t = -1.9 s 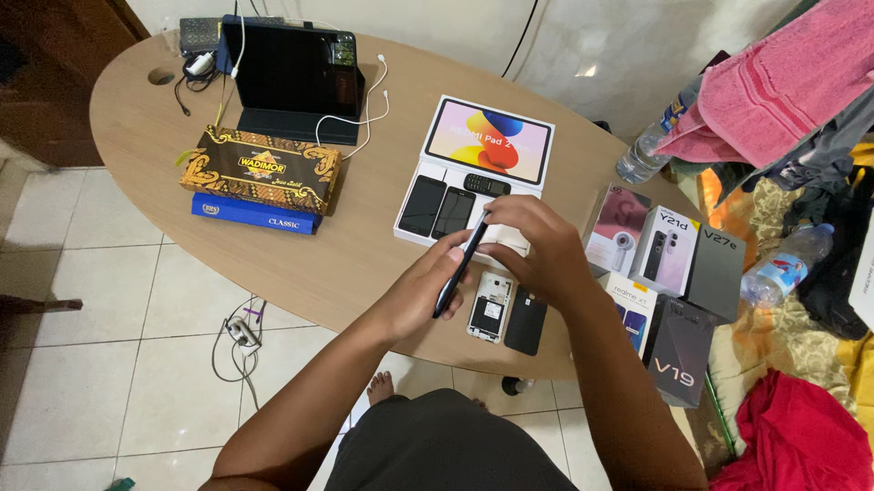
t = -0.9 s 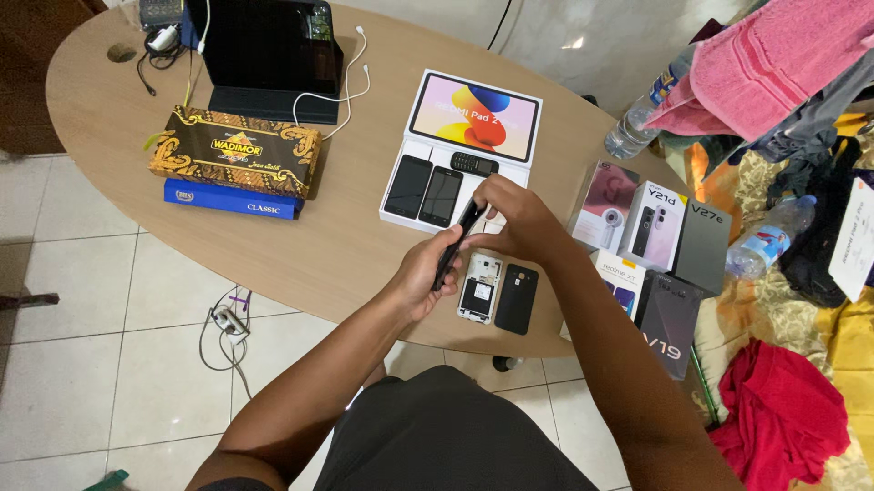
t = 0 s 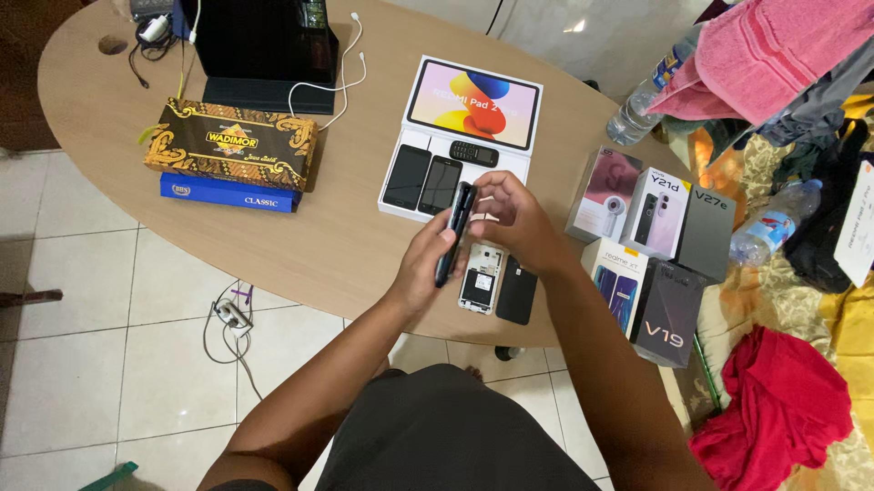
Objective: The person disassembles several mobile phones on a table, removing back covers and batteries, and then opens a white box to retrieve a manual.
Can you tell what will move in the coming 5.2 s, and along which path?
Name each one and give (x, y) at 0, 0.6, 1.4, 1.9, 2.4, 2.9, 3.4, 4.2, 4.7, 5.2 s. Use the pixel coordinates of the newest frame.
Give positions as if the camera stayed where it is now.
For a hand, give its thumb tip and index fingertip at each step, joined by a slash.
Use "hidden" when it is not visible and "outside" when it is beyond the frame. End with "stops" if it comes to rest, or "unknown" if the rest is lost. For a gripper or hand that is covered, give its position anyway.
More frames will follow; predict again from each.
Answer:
dark phone body with battery compartment: (449, 235) (438, 226) (445, 255) (440, 260) (441, 258) (443, 261) (443, 261) (442, 263) (444, 256) (447, 253)
dark rounded phone back cover: (460, 232) (490, 230) (517, 256) (529, 263) (537, 264) (529, 259) (454, 257) (411, 252) stops
left hand: (450, 228)/(471, 208) (412, 220)/(449, 216) (461, 272)/(438, 233) (434, 252)/(440, 247) (448, 290)/(442, 243) (455, 285)/(444, 253) (429, 261)/(430, 238) (409, 277)/(414, 259) (409, 271)/(414, 252) (495, 307)/(509, 284)
right hand: (473, 231)/(476, 189) (511, 205)/(496, 189) (543, 234)/(536, 218) (558, 244)/(551, 225) (567, 245)/(560, 226) (560, 241)/(552, 221) (479, 251)/(477, 234) (443, 286)/(440, 270) (447, 287)/(444, 265) (507, 318)/(514, 287)

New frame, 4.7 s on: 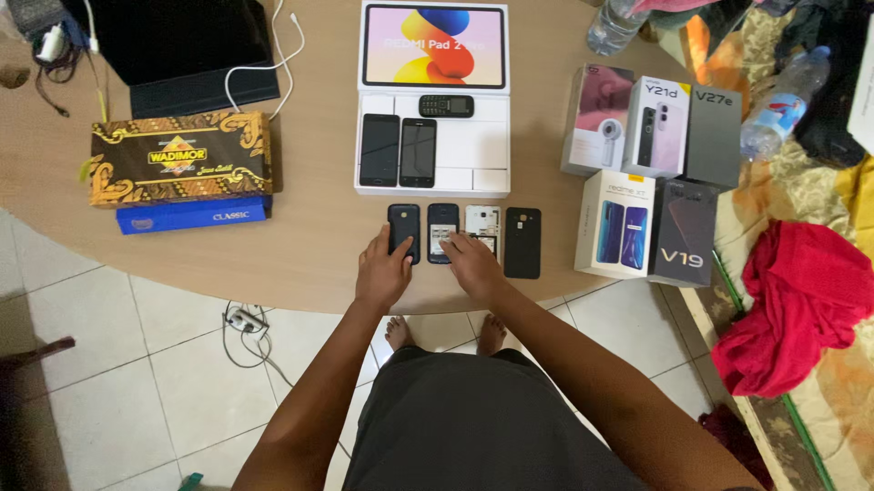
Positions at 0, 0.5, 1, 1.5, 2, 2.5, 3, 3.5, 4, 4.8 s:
dark phone body with battery compartment: (442, 233) (444, 230) (444, 230) (444, 230) (441, 230) (446, 236) (447, 235) (446, 237) (447, 236) (454, 255)
dark rounded phone back cover: (404, 233) (403, 234) (403, 234) (403, 234) (403, 234) (403, 234) (403, 234) (411, 232) (412, 236) (408, 255)
small black keypad phone: (447, 105) (447, 105) (447, 105) (447, 105) (447, 105) (447, 105) (447, 105) (447, 105) (447, 105) (445, 126)
left hand: (409, 260)/(409, 238) (507, 275)/(516, 247) (512, 281)/(512, 239) (481, 269)/(493, 240) (464, 272)/(466, 234) (445, 268)/(451, 242) (447, 267)/(453, 237) (419, 264)/(420, 240) (416, 249)/(407, 222) (429, 225)/(424, 196)
right hand: (453, 266)/(444, 244) (521, 282)/(522, 249) (527, 280)/(528, 245) (525, 276)/(521, 250) (509, 279)/(507, 246) (489, 275)/(478, 254) (488, 278)/(479, 253) (460, 273)/(445, 254) (451, 265)/(449, 235) (464, 145)/(465, 116)

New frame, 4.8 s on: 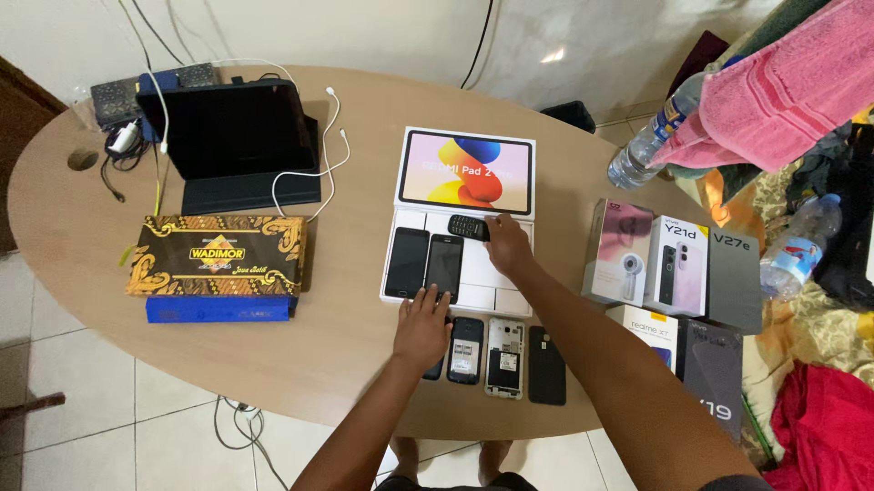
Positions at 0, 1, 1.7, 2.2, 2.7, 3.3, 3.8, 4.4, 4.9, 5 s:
small black keypad phone: (470, 228) (522, 366) (507, 395) (487, 419) (467, 449) (472, 395) (488, 381) (492, 381) (483, 357) (482, 354)
left hand: (448, 324)/(445, 294) (511, 402)/(501, 320) (467, 400)/(527, 381) (433, 470)/(461, 381) outside/(467, 373) (432, 353)/(498, 358) (459, 324)/(499, 344) (460, 328)/(499, 345) (463, 332)/(491, 336) (463, 329)/(486, 338)
right hand: (486, 246)/(489, 220) (577, 368)/(526, 374) (515, 323)/(503, 321) (517, 395)/(518, 328) (508, 468)/(521, 392) (467, 387)/(484, 352) (481, 315)/(491, 319) (482, 304)/(495, 318) (482, 292)/(492, 310) (483, 289)/(492, 309)

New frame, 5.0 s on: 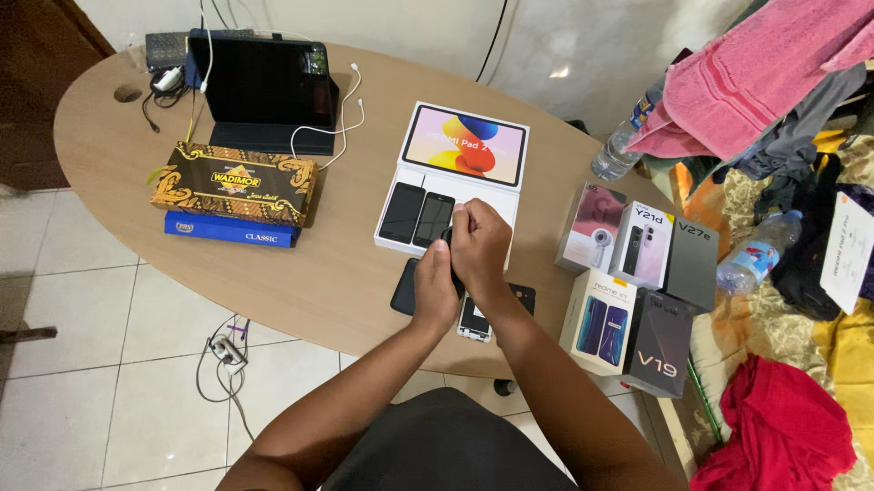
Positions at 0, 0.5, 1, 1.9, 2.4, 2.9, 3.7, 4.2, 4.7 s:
left hand: (440, 240)/(459, 258) (441, 234)/(458, 230) (439, 222)/(472, 233) (437, 219)/(460, 237) (441, 219)/(465, 239) (443, 218)/(467, 239) (444, 221)/(469, 245) (450, 233)/(466, 258) (457, 238)/(471, 260)

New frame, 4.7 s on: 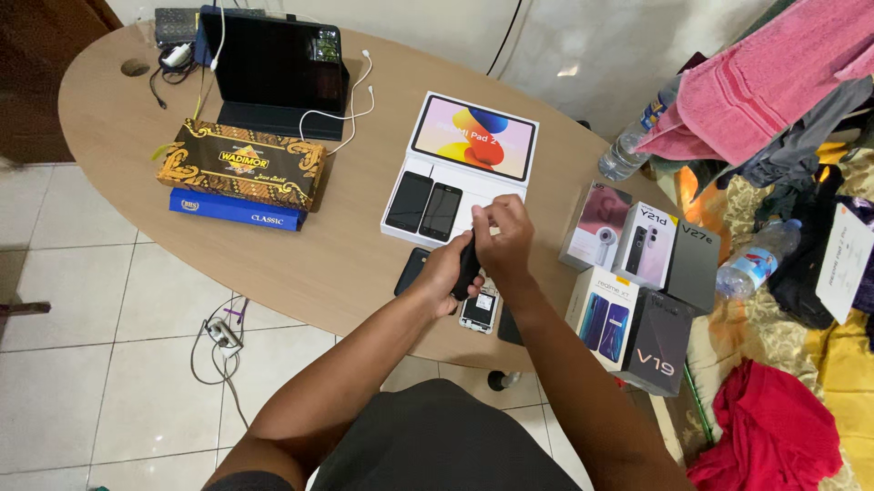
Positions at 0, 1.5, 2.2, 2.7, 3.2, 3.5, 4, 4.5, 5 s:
small black keypad phone: (467, 267) (469, 251) (469, 273) (468, 275) (470, 283) (472, 285) (468, 265) (460, 270) (463, 278)
left hand: (467, 229)/(479, 252) (461, 224)/(480, 246) (470, 238)/(483, 261) (472, 239)/(483, 261) (475, 252)/(487, 272) (476, 250)/(486, 271) (464, 231)/(481, 254) (452, 237)/(469, 249) (462, 240)/(475, 260)
right hand: (476, 208)/(482, 218) (482, 200)/(486, 212) (485, 215)/(483, 229) (481, 220)/(479, 233) (479, 238)/(479, 251) (482, 240)/(480, 253) (479, 207)/(481, 222) (465, 207)/(471, 221) (465, 220)/(474, 236)

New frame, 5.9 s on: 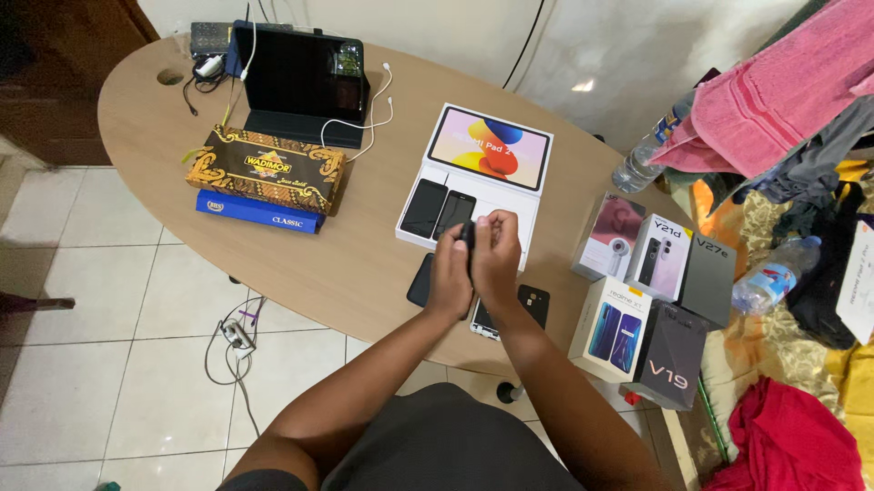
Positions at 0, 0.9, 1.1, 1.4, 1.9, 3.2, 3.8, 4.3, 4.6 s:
small black keypad phone: (468, 245) (449, 236) (447, 235) (449, 239) (447, 246) (472, 283) (471, 276) (476, 284) (479, 289)
left hand: (458, 243)/(466, 229) (441, 233)/(449, 223) (439, 233)/(448, 221) (441, 230)/(449, 231) (436, 243)/(443, 235) (465, 236)/(483, 243) (475, 239)/(489, 254) (480, 258)/(486, 272) (483, 266)/(490, 281)
right hand: (484, 219)/(486, 224) (458, 221)/(452, 226) (457, 218)/(453, 224) (454, 219)/(452, 224) (458, 227)/(452, 237) (475, 222)/(476, 232) (492, 223)/(490, 243) (492, 235)/(490, 251) (499, 245)/(494, 259)

